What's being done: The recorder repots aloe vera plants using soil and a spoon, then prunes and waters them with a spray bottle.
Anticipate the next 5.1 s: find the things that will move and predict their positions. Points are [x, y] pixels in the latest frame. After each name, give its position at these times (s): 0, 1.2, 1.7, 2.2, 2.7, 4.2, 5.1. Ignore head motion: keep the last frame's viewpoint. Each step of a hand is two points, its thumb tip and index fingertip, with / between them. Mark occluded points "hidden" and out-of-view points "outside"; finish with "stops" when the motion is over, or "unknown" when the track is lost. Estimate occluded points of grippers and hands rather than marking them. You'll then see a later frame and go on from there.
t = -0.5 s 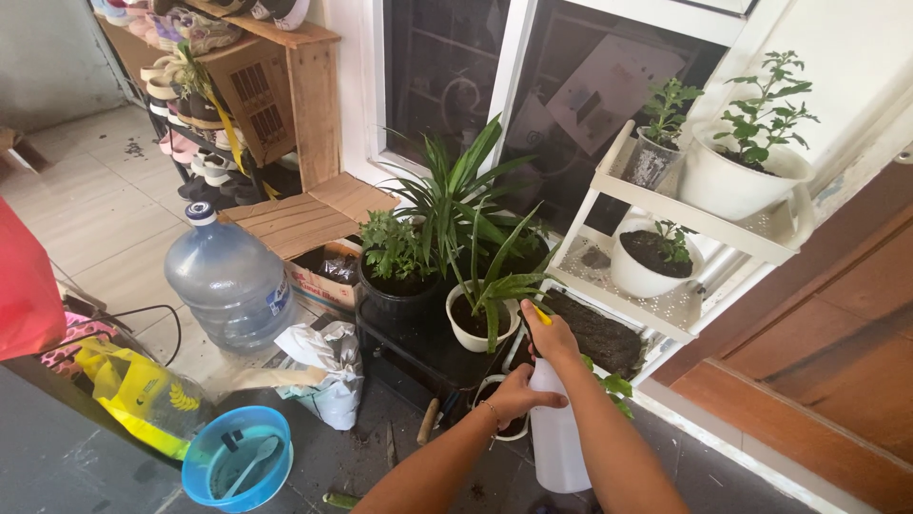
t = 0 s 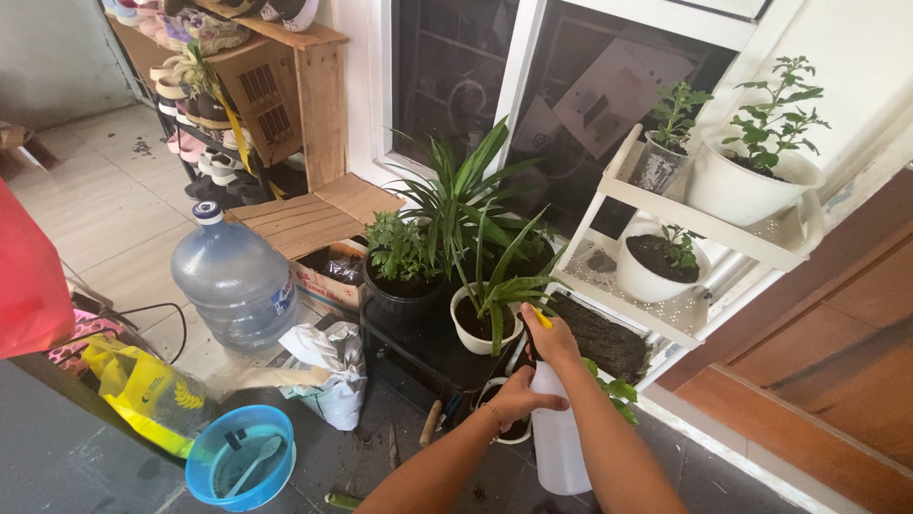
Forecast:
right hand: [525, 303]/[528, 340] [526, 310]/[525, 342] [528, 310]/[528, 342] [530, 310]/[532, 345] [530, 312]/[534, 351] [529, 310]/[533, 342] [522, 321]/[526, 353]

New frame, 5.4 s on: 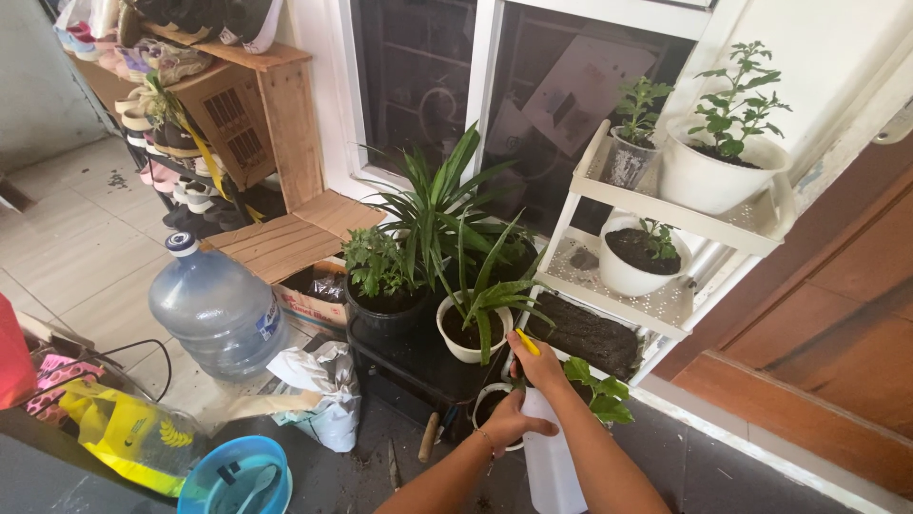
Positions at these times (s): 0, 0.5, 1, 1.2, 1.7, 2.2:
translucent spray bottle with yellow trigger: [546, 441] [543, 438] [541, 436] [538, 438] [532, 436] [532, 453]
left hand: [552, 430]/[540, 404] [549, 427]/[536, 401] [547, 427]/[532, 401] [544, 431]/[530, 402] [547, 424]/[518, 374] [545, 449]/[518, 377]
right hand: [511, 332]/[513, 359] [510, 328]/[516, 360] [513, 327]/[513, 357] [514, 329]/[517, 361] [534, 340]/[526, 356] [555, 369]/[538, 373]

